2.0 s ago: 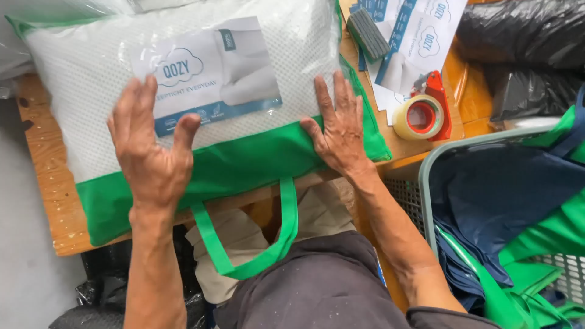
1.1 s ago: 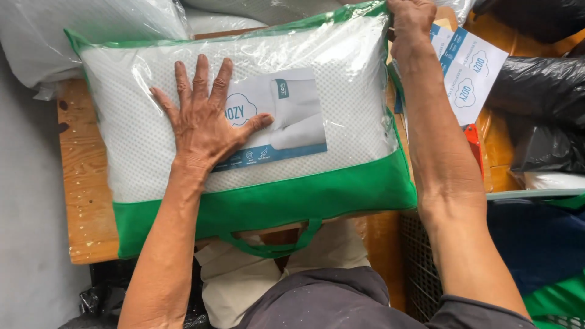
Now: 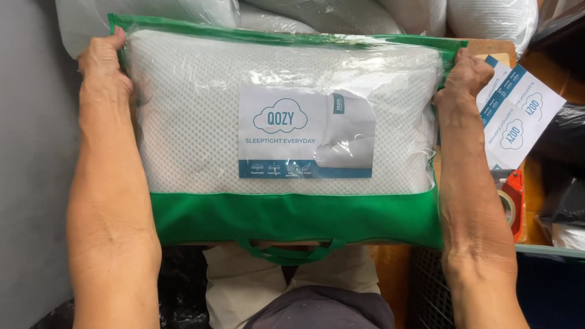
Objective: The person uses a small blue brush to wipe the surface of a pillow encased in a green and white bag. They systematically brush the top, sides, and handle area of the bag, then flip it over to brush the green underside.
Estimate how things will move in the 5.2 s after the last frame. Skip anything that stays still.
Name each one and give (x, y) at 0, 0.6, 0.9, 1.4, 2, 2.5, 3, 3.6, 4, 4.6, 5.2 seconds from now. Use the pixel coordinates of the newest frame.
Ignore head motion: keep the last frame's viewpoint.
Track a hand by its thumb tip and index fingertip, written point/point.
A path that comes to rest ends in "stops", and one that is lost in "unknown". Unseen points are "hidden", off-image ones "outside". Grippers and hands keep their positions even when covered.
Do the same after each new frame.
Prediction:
pillow in green and clear bag: (288, 137) (296, 137) (288, 139) (298, 149) (286, 149) (283, 147) (286, 147) (291, 152) (292, 150) (290, 147) (286, 149)
small turquoise brush: (466, 117) (466, 117) (466, 117) (459, 108) (461, 82) (463, 57) (347, 80) (490, 67) (358, 95) (384, 99) (458, 126)
left hand: (125, 28)/(113, 34) (296, 63)/(269, 15) (319, 114)/(288, 63) (360, 138)/(335, 72) (354, 146)/(329, 80) (352, 148)/(324, 84) (350, 154)/(296, 74) (356, 153)/(306, 67) (327, 167)/(291, 80) (324, 171)/(289, 83) (322, 174)/(286, 84)
right hand: (462, 49)/(470, 70) (403, 63)/(422, 30) (381, 92)/(399, 65) (456, 101)/(480, 108) (385, 23)/(371, 22) (456, 65)/(465, 58) (348, 87)/(350, 64) (478, 66)/(500, 48) (350, 119)/(362, 86) (369, 119)/(402, 88) (442, 128)/(475, 105)

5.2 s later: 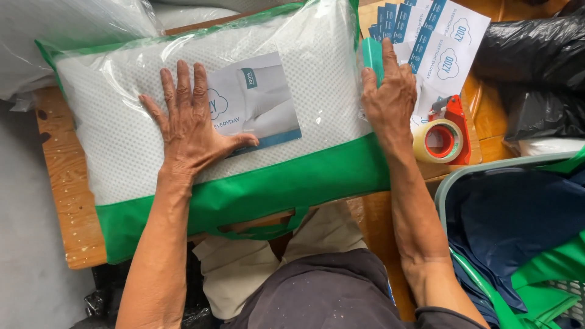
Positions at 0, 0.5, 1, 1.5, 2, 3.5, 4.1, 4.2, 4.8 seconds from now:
small turquoise brush: (373, 64) (336, 88) (395, 55) (374, 145) (257, 141) (350, 155) (377, 163) (299, 183) (303, 192)
left hand: (258, 143)/(196, 65) (246, 131)/(195, 65) (259, 133)/(197, 66) (259, 130)/(197, 66) (209, 122)/(193, 64) (252, 123)/(195, 66) (251, 120)/(196, 65) stops
right hand: (363, 70)/(385, 40) (329, 107)/(337, 81) (401, 59)/(402, 40) (381, 151)/(376, 154) (270, 166)/(259, 141) (335, 177)/(366, 150) (357, 177)/(382, 160) (301, 202)/(298, 193) (306, 199)/(300, 191)

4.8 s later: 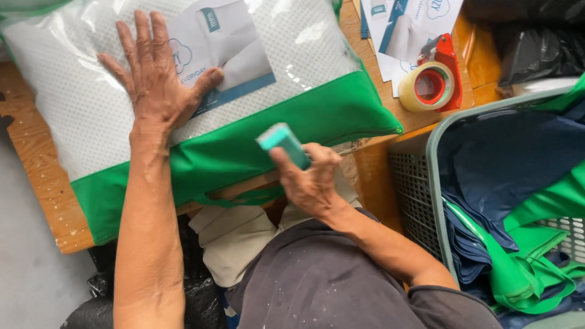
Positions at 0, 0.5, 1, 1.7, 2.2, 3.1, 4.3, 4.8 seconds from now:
pillow in green and clear bag: (192, 90) (204, 90) (204, 89) (190, 88) (192, 88) (198, 89) (180, 87) (192, 82)
small turquoise brush: (286, 149) (392, 76) (369, 168) (344, 31) (227, 93) outside (244, 129) (206, 65)
left hand: (221, 71)/(153, 12) (224, 80)/(153, 18) (228, 79)/(154, 18) (220, 82)/(151, 22) (181, 77)/(144, 20) (229, 90)/(155, 25) (242, 144)/(218, 101) (225, 79)/(181, 47)
right hand: (291, 158)/(282, 147) (389, 88)/(404, 52) (376, 174)/(363, 154) (344, 39)/(354, 6) (248, 115)/(226, 80) outside (247, 142)/(217, 85) (261, 30)/outside

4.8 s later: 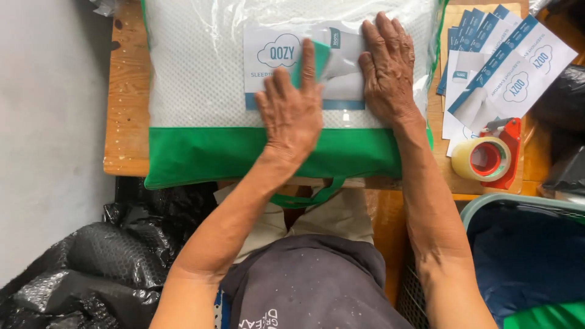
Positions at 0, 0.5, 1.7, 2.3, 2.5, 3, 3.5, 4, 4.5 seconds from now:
pillow in green and clear bag: (288, 73) (286, 74) (283, 73) (280, 79) (279, 75) (281, 83) (276, 81) (277, 84) (279, 86)
small turquoise brush: (309, 64) (149, 82) (188, 73) (152, 109) (137, 105) (131, 116) (304, 137) (312, 157) (169, 157)
left hand: (315, 82)/(302, 43) (144, 85)/(146, 82) (220, 94)/(176, 72) (152, 114)/(126, 99) (141, 113)/(115, 101) (133, 121)/(110, 114) (300, 143)/(289, 131) (300, 167)/(291, 155) (191, 161)/(149, 161)

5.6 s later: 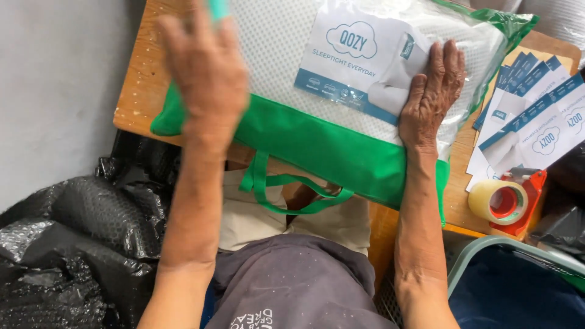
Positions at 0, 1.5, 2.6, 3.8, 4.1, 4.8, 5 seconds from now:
pillow in green and clear bag: (334, 78) (327, 88) (328, 79) (316, 85) (316, 86) (316, 95) (344, 92)
small turquoise brush: (218, 9) hidden hidden hidden hidden (158, 100) (175, 73)
right hand: (423, 74)/(438, 44) (409, 91)/(422, 60) (411, 87)/(426, 56) (412, 90)/(424, 60) (413, 89)/(424, 59) (412, 95)/(422, 64) (432, 99)/(445, 70)

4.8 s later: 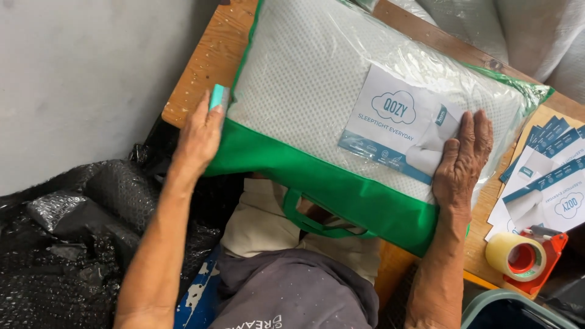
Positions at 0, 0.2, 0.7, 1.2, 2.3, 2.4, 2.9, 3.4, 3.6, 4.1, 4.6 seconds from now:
pillow in green and clear bag: (361, 123) (388, 125) (394, 130) (385, 113) (376, 115) (376, 112) (373, 108) (378, 103) stops
small turquoise brush: (218, 102) (238, 81) (276, 94) hidden (211, 109) (233, 95) (278, 21) (278, 32) (267, 31) outside outside
left hand: (221, 106)/(213, 90) (239, 90)/(224, 69) (289, 102)/(237, 53) (256, 120)/(242, 111) (235, 124)/(231, 122) (236, 127)/(231, 119) (235, 119)/(226, 122) (266, 79)/(262, 81) (260, 77)/(264, 66) (257, 80)/(266, 70) (275, 30)/(268, 47)
right hand: (457, 142)/(472, 115) (476, 149)/(493, 125) (301, 104)/(277, 57) unknown

